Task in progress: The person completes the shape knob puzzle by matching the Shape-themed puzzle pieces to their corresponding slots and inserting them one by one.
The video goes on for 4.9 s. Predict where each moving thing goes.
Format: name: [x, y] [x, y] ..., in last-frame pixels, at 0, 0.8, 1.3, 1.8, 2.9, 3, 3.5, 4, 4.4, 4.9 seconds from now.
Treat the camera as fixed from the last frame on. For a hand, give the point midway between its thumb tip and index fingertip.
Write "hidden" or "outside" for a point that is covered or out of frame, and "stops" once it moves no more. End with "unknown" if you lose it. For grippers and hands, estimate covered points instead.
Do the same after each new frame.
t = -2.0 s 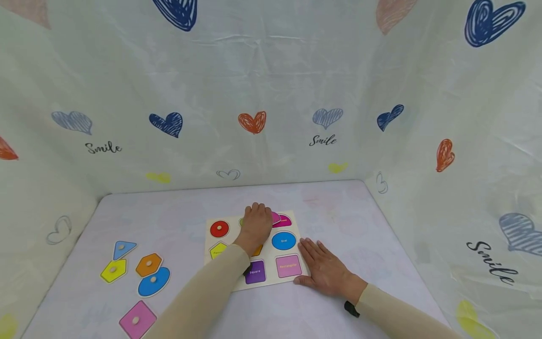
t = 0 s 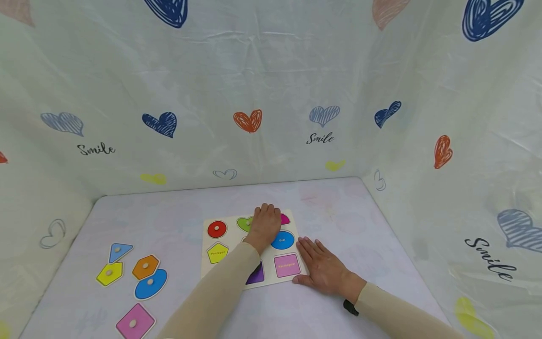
left hand: [273, 219] [274, 220] [272, 222] [267, 223] [211, 232] [200, 235] [151, 261] [134, 284] [136, 302] [133, 312]

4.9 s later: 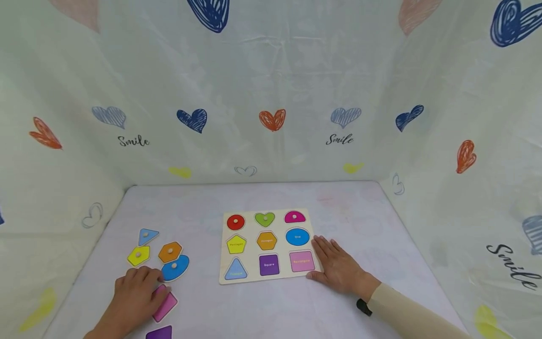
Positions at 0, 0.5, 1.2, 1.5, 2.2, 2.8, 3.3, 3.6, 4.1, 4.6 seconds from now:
yellow pentagon puzzle piece: [139, 255] [139, 255] [139, 255] [140, 253] [146, 254] [166, 247] [185, 240] [205, 238] [221, 240] [232, 242]
left hand: [159, 292] [141, 268] [126, 258] [126, 258] [134, 260] [156, 252] [178, 245] [197, 243] [215, 244] [225, 244]

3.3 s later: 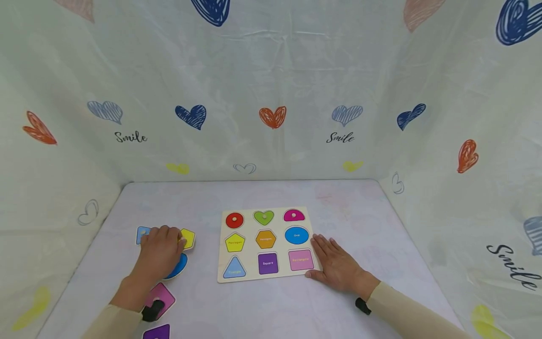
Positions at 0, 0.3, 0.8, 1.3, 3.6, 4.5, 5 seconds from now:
yellow pentagon puzzle piece: [184, 239] [204, 237] [220, 238] [231, 241] stops
left hand: [176, 243] [196, 242] [214, 242] [224, 243] stops

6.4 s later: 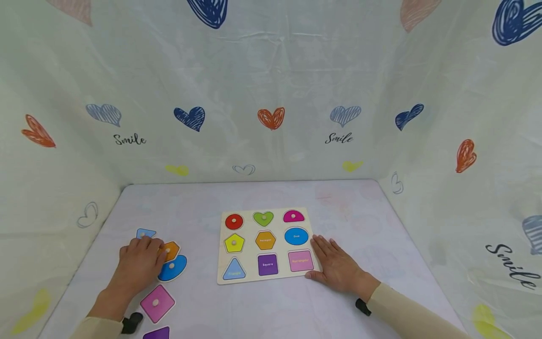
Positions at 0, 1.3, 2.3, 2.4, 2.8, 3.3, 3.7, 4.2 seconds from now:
orange hexagon puzzle piece: [168, 251] [169, 248] [181, 242] [182, 241] [191, 239] [200, 236] [210, 234] [221, 233]
left hand: [157, 254] [160, 251] [174, 245] [176, 244] [184, 242] [194, 239] [204, 237] [216, 235]

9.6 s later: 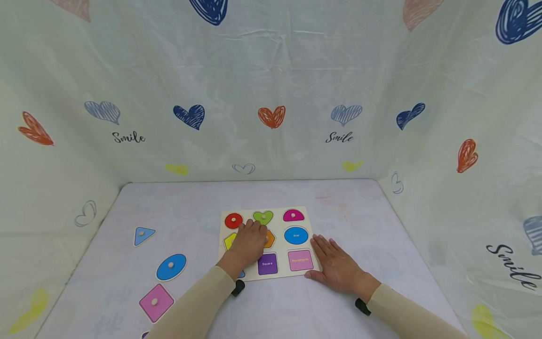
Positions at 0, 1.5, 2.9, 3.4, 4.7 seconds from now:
left hand: [263, 238] [263, 239] [256, 237] [219, 239] [167, 267]

